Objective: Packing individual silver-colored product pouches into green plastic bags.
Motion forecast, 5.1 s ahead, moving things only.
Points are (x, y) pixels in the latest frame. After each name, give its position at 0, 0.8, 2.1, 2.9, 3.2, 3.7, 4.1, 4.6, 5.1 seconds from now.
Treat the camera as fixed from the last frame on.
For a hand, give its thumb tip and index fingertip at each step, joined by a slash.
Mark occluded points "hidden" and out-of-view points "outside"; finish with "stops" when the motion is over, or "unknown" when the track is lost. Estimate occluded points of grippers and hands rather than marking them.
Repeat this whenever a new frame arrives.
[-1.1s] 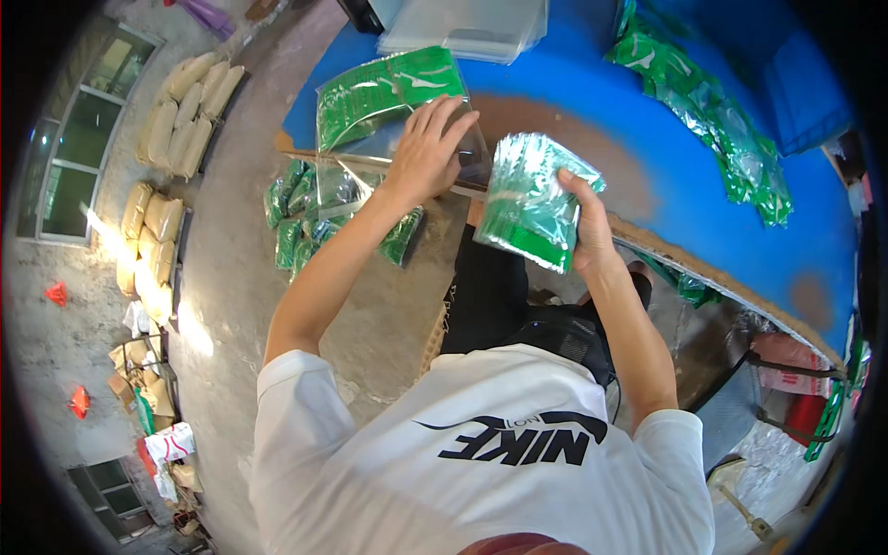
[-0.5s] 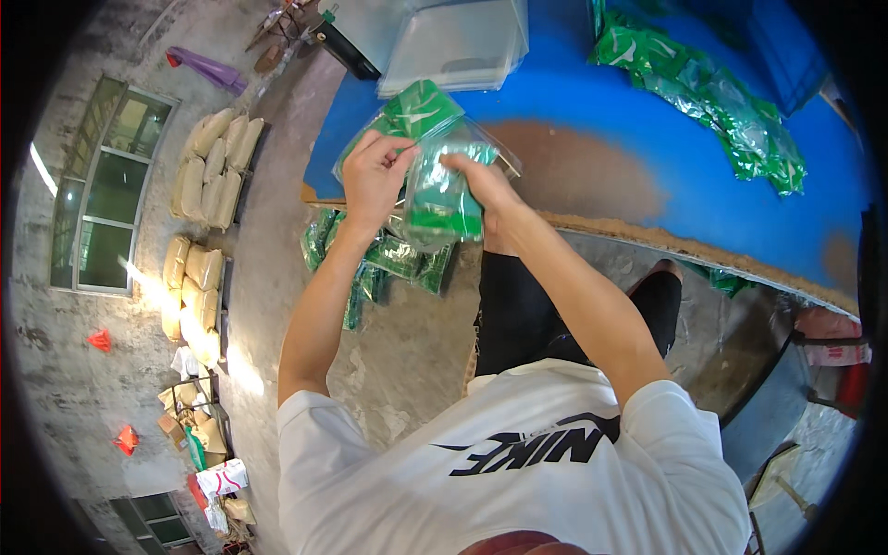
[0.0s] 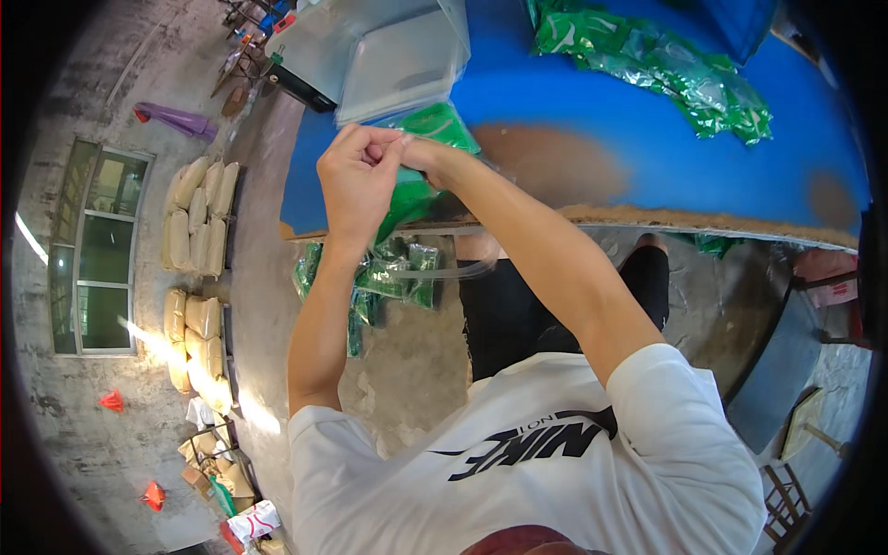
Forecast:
large clear bag containing green pouches: (423, 187) (459, 174) (503, 183) (488, 191) (492, 185) (406, 174) (405, 181) stops
loose pile of green and clear pouches: (655, 64) (655, 64) (655, 64) (655, 64) (657, 73) (641, 87) (637, 86) (629, 96) (628, 87)
left hand: (403, 141)/(398, 137) (412, 186)/(405, 148) (461, 158)/(457, 113) (501, 191)/(499, 138) (505, 201)/(501, 142) (431, 173)/(424, 129) (635, 153)/(612, 90) (617, 161)/(597, 101) (556, 252)/(560, 273)
right hand: (361, 153)/(366, 169) (446, 131)/(424, 141) (517, 112)/(536, 131) (551, 238)/(540, 239) (654, 77)/(672, 59) (569, 115)/(604, 84) (713, 76)/(750, 69) (681, 113)/(714, 102) (598, 186)/(606, 131)

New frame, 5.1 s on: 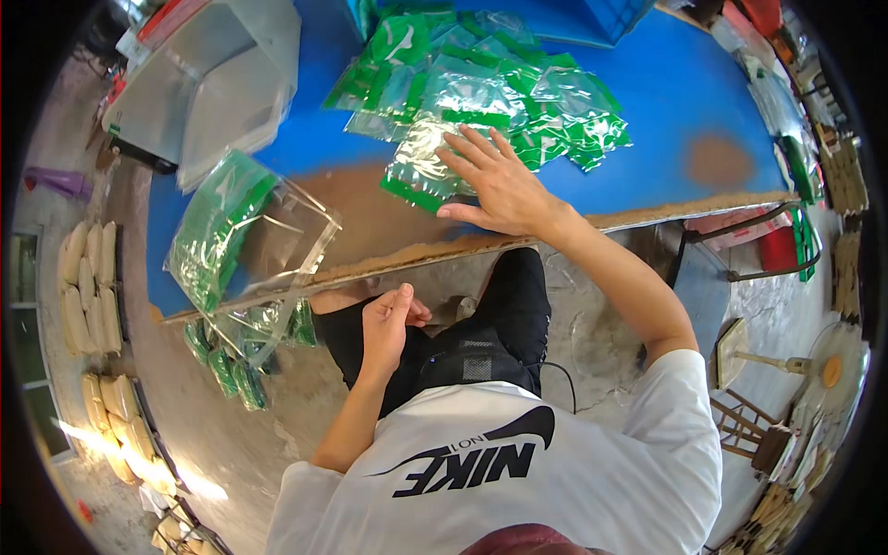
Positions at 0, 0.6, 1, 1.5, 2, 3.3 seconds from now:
small bunch of green-topped clear pouches: (427, 164) (375, 264) (390, 265) (373, 262) (370, 259) (362, 261)
left hand: (408, 289)/(418, 308) (387, 269)/(382, 257) (408, 286)/(392, 263) (386, 288)/(373, 265) (378, 283)/(372, 258) (383, 291)/(379, 265)
right hand: (439, 214)/(443, 149) (415, 260)/(409, 229) (449, 120)/(458, 86) (430, 124)/(438, 91) (429, 212)/(436, 164) (391, 131)/(389, 105)

